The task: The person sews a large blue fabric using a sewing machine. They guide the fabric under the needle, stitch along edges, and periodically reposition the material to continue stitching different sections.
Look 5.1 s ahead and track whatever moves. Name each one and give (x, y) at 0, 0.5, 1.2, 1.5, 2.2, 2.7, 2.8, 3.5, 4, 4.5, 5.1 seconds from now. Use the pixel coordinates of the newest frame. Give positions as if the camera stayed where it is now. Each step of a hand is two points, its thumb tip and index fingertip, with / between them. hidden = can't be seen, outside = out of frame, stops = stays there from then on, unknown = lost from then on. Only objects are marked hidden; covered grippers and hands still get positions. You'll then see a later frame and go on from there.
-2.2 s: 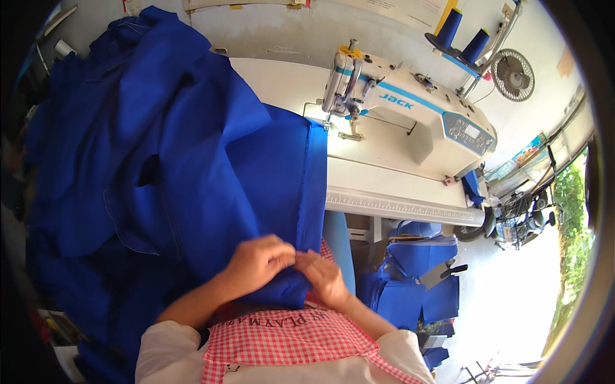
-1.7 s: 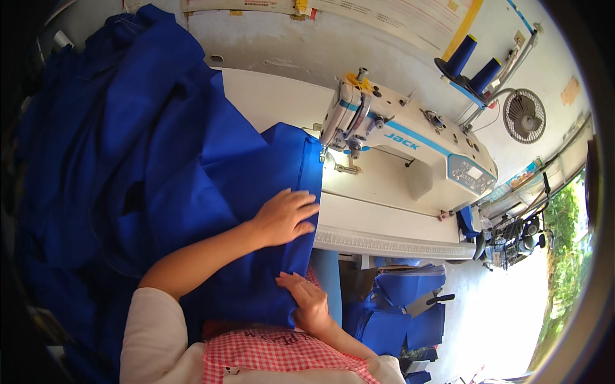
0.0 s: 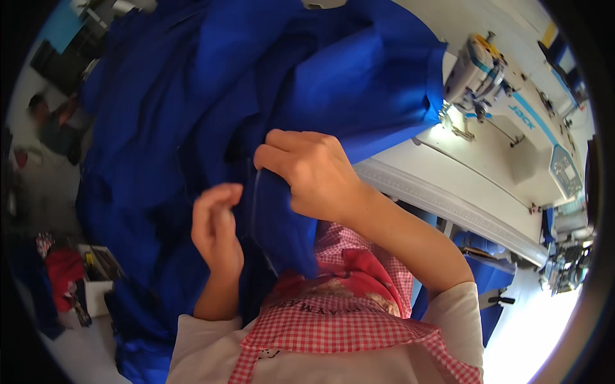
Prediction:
large blue fabric garment: (279, 134) (239, 169) (222, 197) (276, 177) (336, 152) (342, 121) (343, 114) (358, 89) (358, 80) (354, 102) (349, 97)
left hand: (231, 209)/(227, 186) (301, 241)/(275, 227) (173, 331)/(166, 300) (206, 375)/(195, 354) (418, 178)/(428, 154) (407, 189)/(420, 174) (409, 182)/(422, 168) (420, 114)/(425, 109) (418, 90)/(422, 85) (349, 101)/(346, 68) (418, 177)/(425, 149)
right hand: (290, 177)/(270, 166) (311, 125)/(291, 114) (292, 226)/(287, 214) (393, 162)/(383, 156) (365, 294)/(362, 284) (380, 270)/(379, 259) (381, 264)/(381, 254) (409, 187)/(409, 176) (416, 163)/(413, 151) (409, 206)/(404, 191) (414, 204)/(412, 193)

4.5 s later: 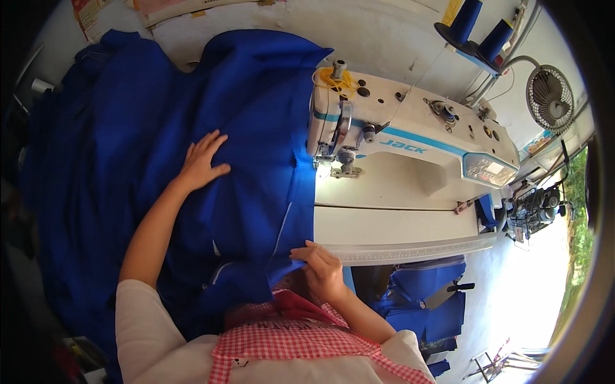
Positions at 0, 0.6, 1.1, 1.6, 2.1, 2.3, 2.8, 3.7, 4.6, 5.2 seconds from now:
large blue fabric garment: (231, 178) (222, 177) (220, 177) (217, 165) (222, 163) (223, 164) (220, 172) (218, 161) (206, 170) (204, 191)
left hand: (232, 170)/(224, 136) (313, 230)/(314, 200) (309, 210)/(317, 184) (308, 191)/(317, 176) (307, 205)/(320, 186) (307, 201)/(317, 181) (298, 251)/(312, 213) (291, 199)/(309, 190) (326, 203)/(323, 184) (240, 172)/(225, 156)
right hand: (307, 264)/(295, 255) (312, 260)/(304, 253) (312, 252)/(307, 245) (311, 240)/(305, 233) (307, 236)/(306, 226) (306, 234)/(305, 224) (316, 226)/(318, 220) (316, 195)/(316, 190) (324, 268)/(319, 265) (359, 286)/(359, 287)

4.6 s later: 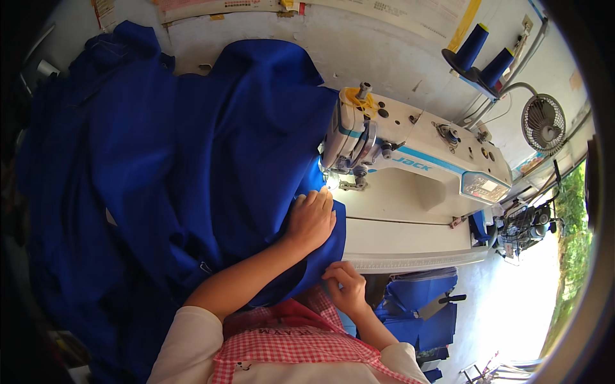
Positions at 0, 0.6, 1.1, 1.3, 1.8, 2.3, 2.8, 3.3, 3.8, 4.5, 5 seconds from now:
large blue fabric garment: (216, 173) (212, 194) (215, 198) (219, 200) (213, 191) (222, 187) (220, 189) (220, 189) (218, 188) (213, 188) (207, 186)
left hand: (332, 213)/(330, 195) (249, 178)/(235, 161) (315, 217)/(328, 198) (317, 226)/(327, 213) (317, 212)/(323, 204) (325, 230)/(331, 213) (319, 209)/(322, 205) (326, 193)/(327, 192) (298, 179)/(303, 174) (319, 209)/(319, 205) (317, 207)/(320, 196)
right hand: (327, 276)/(323, 272) (358, 295)/(358, 295) (340, 294)/(337, 288) (364, 277)/(362, 272) (358, 251)/(358, 248) (388, 232)/(391, 227) (333, 216)/(341, 210) (341, 214)/(341, 206) (337, 212)/(335, 201) (331, 215)/(328, 203) (329, 212)/(328, 200)

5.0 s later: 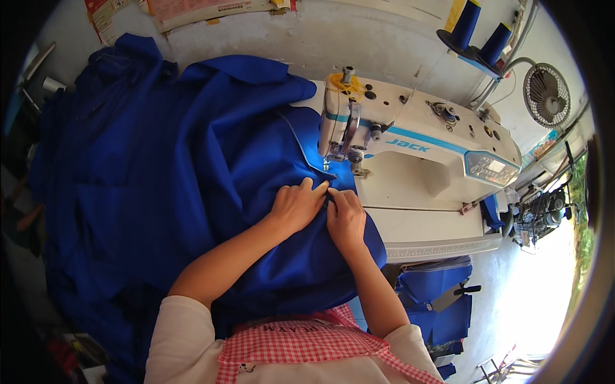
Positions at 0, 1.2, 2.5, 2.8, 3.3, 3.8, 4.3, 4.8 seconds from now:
left hand: (320, 197)/(323, 186) (319, 185)/(324, 181) (322, 184)/(324, 182) (322, 180)/(324, 179) (323, 181)/(327, 177) (322, 177)/(325, 175) (317, 179)/(325, 175) (309, 146)/(311, 138)

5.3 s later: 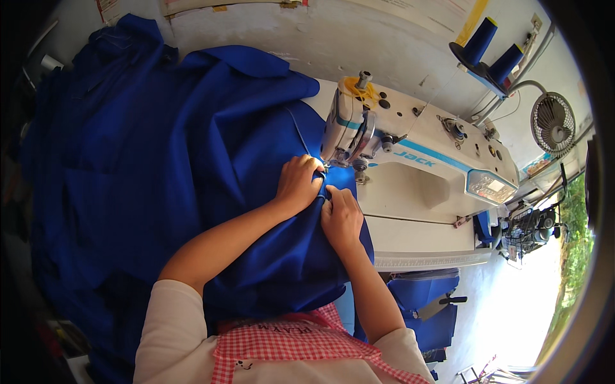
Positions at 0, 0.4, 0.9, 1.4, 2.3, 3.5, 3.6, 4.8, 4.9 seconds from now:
large blue fabric garment: (211, 173) (209, 173) (212, 171) (213, 170) (216, 168) (205, 186) (207, 182) (213, 180) (211, 180)
left hand: (317, 177)/(319, 168) (320, 175)/(320, 172) (320, 178)/(322, 177) (321, 176)/(321, 176) (315, 180)/(323, 179) (313, 205)/(316, 191) (316, 203)/(319, 191) (328, 203)/(331, 202) (327, 201)/(331, 199)
right hand: (329, 202)/(330, 186) (330, 199)/(329, 178) (326, 202)/(326, 185) (325, 199)/(323, 184) (324, 195)/(324, 184) (355, 205)/(355, 201) (345, 195)/(345, 192) (335, 214)/(340, 210) (337, 215)/(340, 208)

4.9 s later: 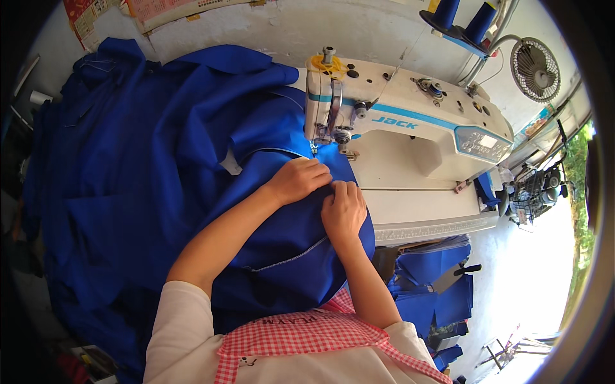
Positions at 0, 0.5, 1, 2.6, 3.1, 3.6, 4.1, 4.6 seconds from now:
large blue fabric garment: (207, 178) (209, 179) (209, 182) (228, 161) (228, 166) (205, 178) (217, 177) (217, 178)
small white label: hidden hidden hidden hidden (486, 207) (324, 174) stops
left hand: (321, 182)/(324, 180) (309, 185)/(316, 176) (311, 201)/(317, 188) (294, 178)/(305, 166) (296, 178)/(309, 167) (313, 166)/(314, 168) (322, 169)/(320, 167) (323, 171)/(320, 171)
right hand: (333, 194)/(334, 187) (329, 198)/(325, 188) (327, 195)/(324, 188) (478, 205)/(480, 207) (484, 212)/(483, 212) (328, 178)/(329, 179) (326, 176)/(328, 175) (325, 174)/(329, 173)

